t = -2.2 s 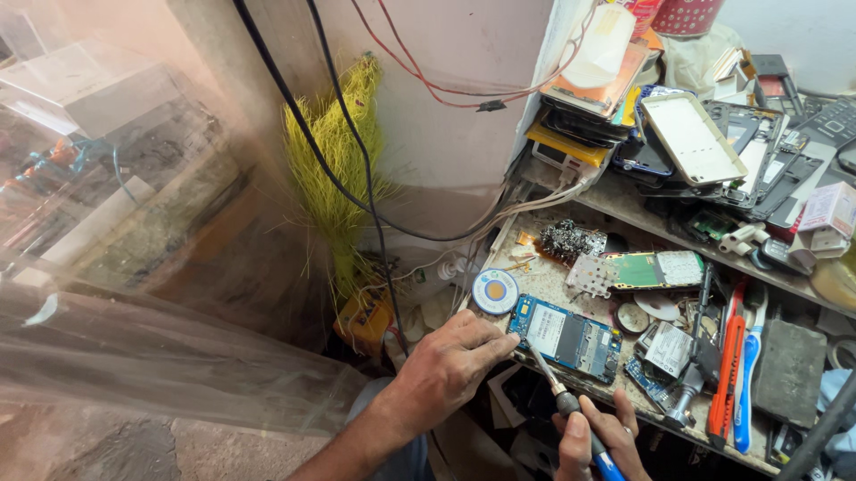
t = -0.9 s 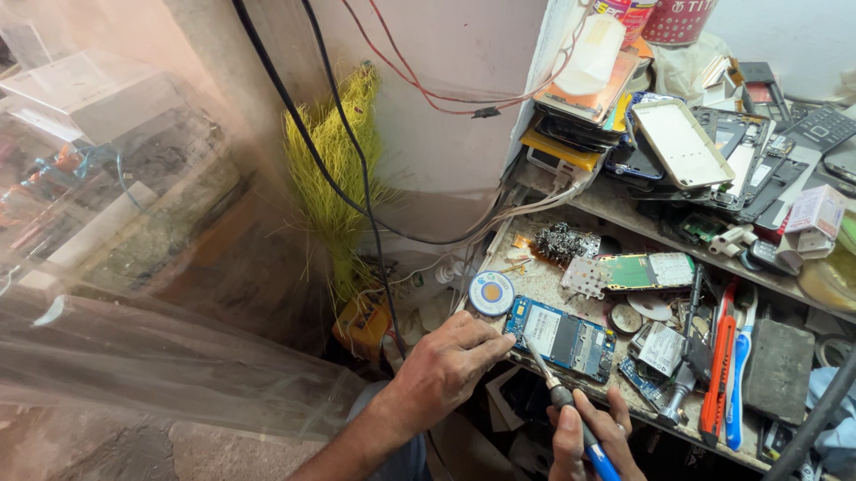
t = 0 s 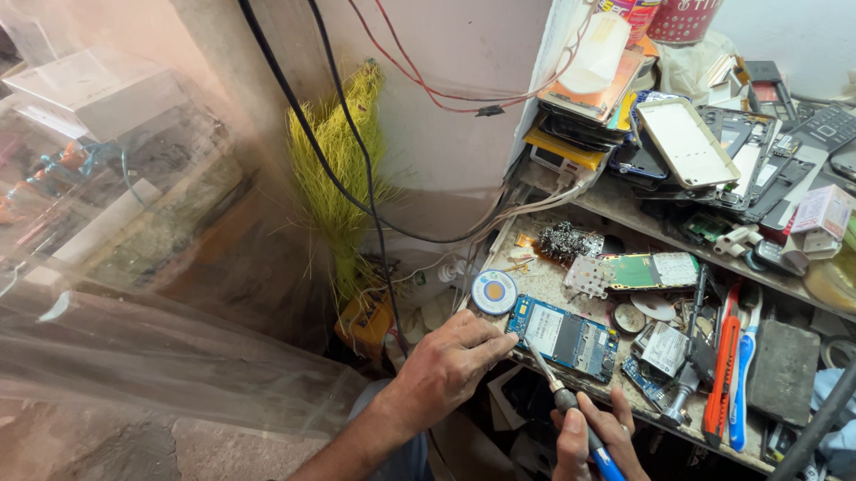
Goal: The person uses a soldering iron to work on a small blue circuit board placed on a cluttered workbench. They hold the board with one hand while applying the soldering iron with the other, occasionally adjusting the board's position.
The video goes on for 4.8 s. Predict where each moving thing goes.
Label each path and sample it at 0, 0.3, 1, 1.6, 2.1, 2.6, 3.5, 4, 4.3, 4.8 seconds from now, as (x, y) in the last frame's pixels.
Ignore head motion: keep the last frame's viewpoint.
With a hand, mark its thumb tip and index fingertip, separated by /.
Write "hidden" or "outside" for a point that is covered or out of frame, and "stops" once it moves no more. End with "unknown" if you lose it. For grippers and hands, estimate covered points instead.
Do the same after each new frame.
blue-handled soldering iron: (564, 400) (564, 401) (566, 403) (564, 403) (566, 405) (588, 379) (555, 359) (559, 344) stops
right hand: (576, 414)/(580, 403) (575, 413)/(578, 405) (578, 415)/(579, 408) (575, 415)/(574, 409) (579, 411)/(578, 406) (594, 398)/(608, 381) (538, 382)/(537, 364) (546, 349)/(560, 327) (541, 347)/(556, 325) (541, 343)/(558, 320)

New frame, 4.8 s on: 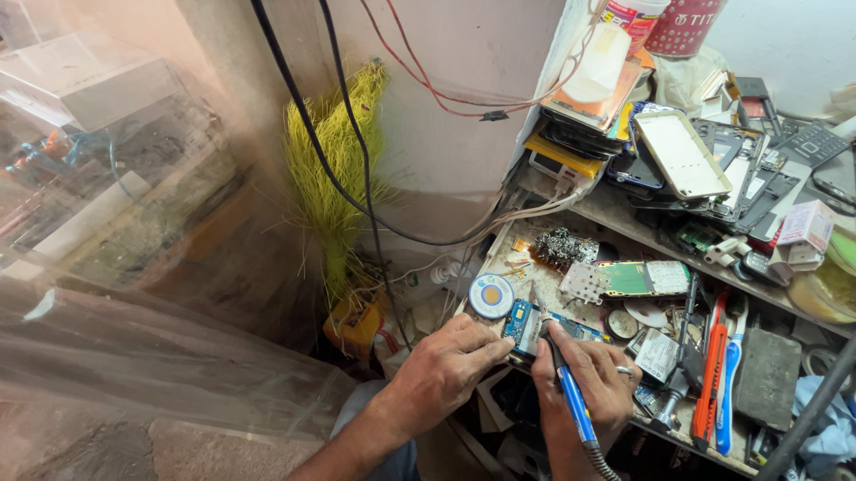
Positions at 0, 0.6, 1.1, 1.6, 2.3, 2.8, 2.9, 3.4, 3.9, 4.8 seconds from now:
blue-handled soldering iron: (552, 343) (571, 406) (563, 404) (560, 403) (551, 407) (550, 406) stops
right hand: (539, 346)/(556, 324) (590, 422)/(594, 402) (584, 409)/(580, 401) (577, 410)/(578, 399) (560, 422)/(567, 406) (557, 423)/(560, 408) (558, 424)/(564, 407) (558, 425)/(562, 407) (553, 426)/(561, 406) (549, 426)/(557, 406)

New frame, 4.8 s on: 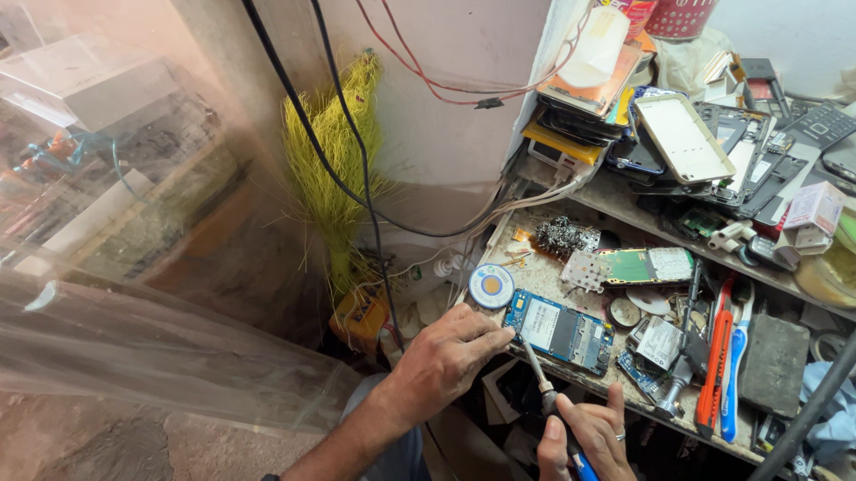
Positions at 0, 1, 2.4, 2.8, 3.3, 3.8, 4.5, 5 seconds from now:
blue-handled soldering iron: (551, 402) (644, 443) (544, 401) stops
opened phone with blue circuit board: (558, 331) (573, 343) (553, 321) stops
left hand: (492, 355)/(511, 333) (550, 358)/(564, 305) (494, 351)/(512, 329) stops
right hand: (555, 417)/(562, 397) (650, 469)/(663, 448) (551, 419)/(557, 398) stops

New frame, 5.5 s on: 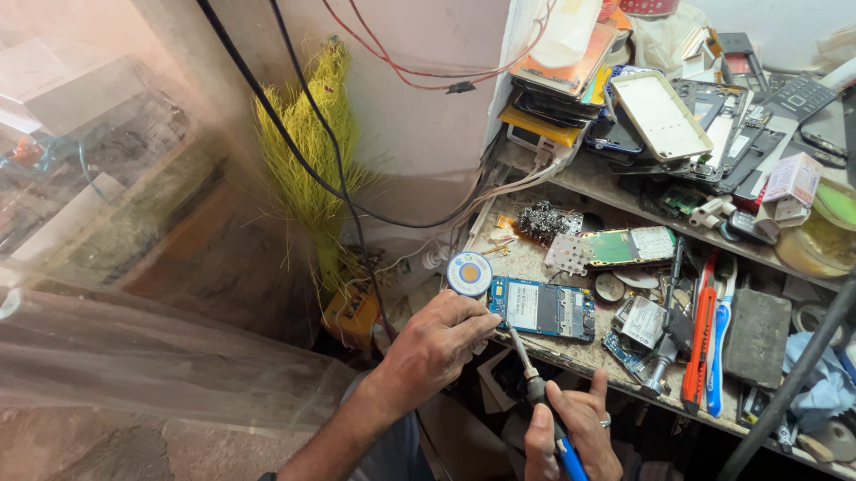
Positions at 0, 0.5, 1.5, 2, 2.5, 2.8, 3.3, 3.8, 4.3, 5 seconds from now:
blue-handled soldering iron: (536, 389) (557, 393) (537, 384) (537, 384) (537, 384) (538, 384) (537, 382) stops
right hand: (545, 406)/(550, 384) (591, 417)/(579, 391) (552, 403)/(554, 379) (552, 403)/(553, 380) (552, 403)/(552, 382) (551, 402)/(551, 382) (548, 400)/(550, 380) (543, 399)/(549, 377) (541, 399)/(545, 376) (535, 399)/(544, 376)

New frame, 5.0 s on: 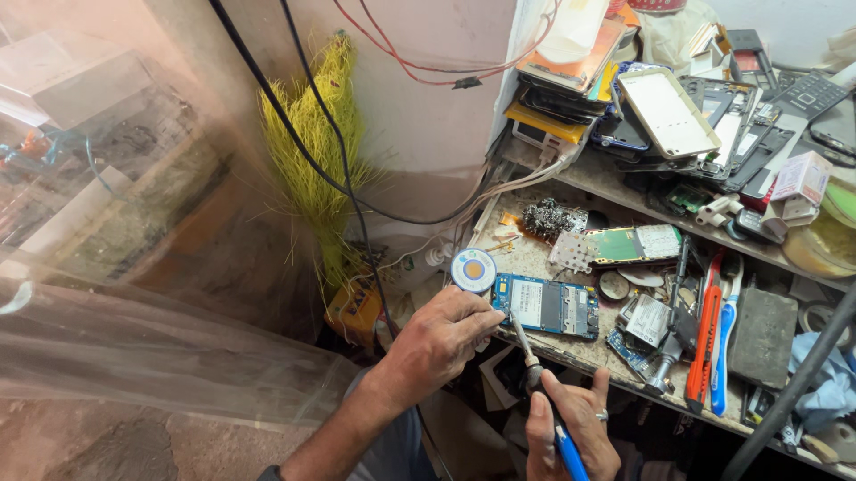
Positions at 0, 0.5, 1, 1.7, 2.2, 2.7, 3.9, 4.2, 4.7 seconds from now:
blue-handled soldering iron: (536, 375) (537, 375) (537, 374) (584, 390) (567, 388) (597, 435) (666, 433) (647, 424) (670, 459)
right hand: (539, 397)/(548, 374) (544, 396)/(551, 374) (543, 393)/(550, 371) (624, 412)/(599, 389) (584, 414)/(585, 389) (590, 455)/(608, 439) (687, 451)/(694, 449) (676, 445)/(677, 437) (693, 469)/(677, 462)

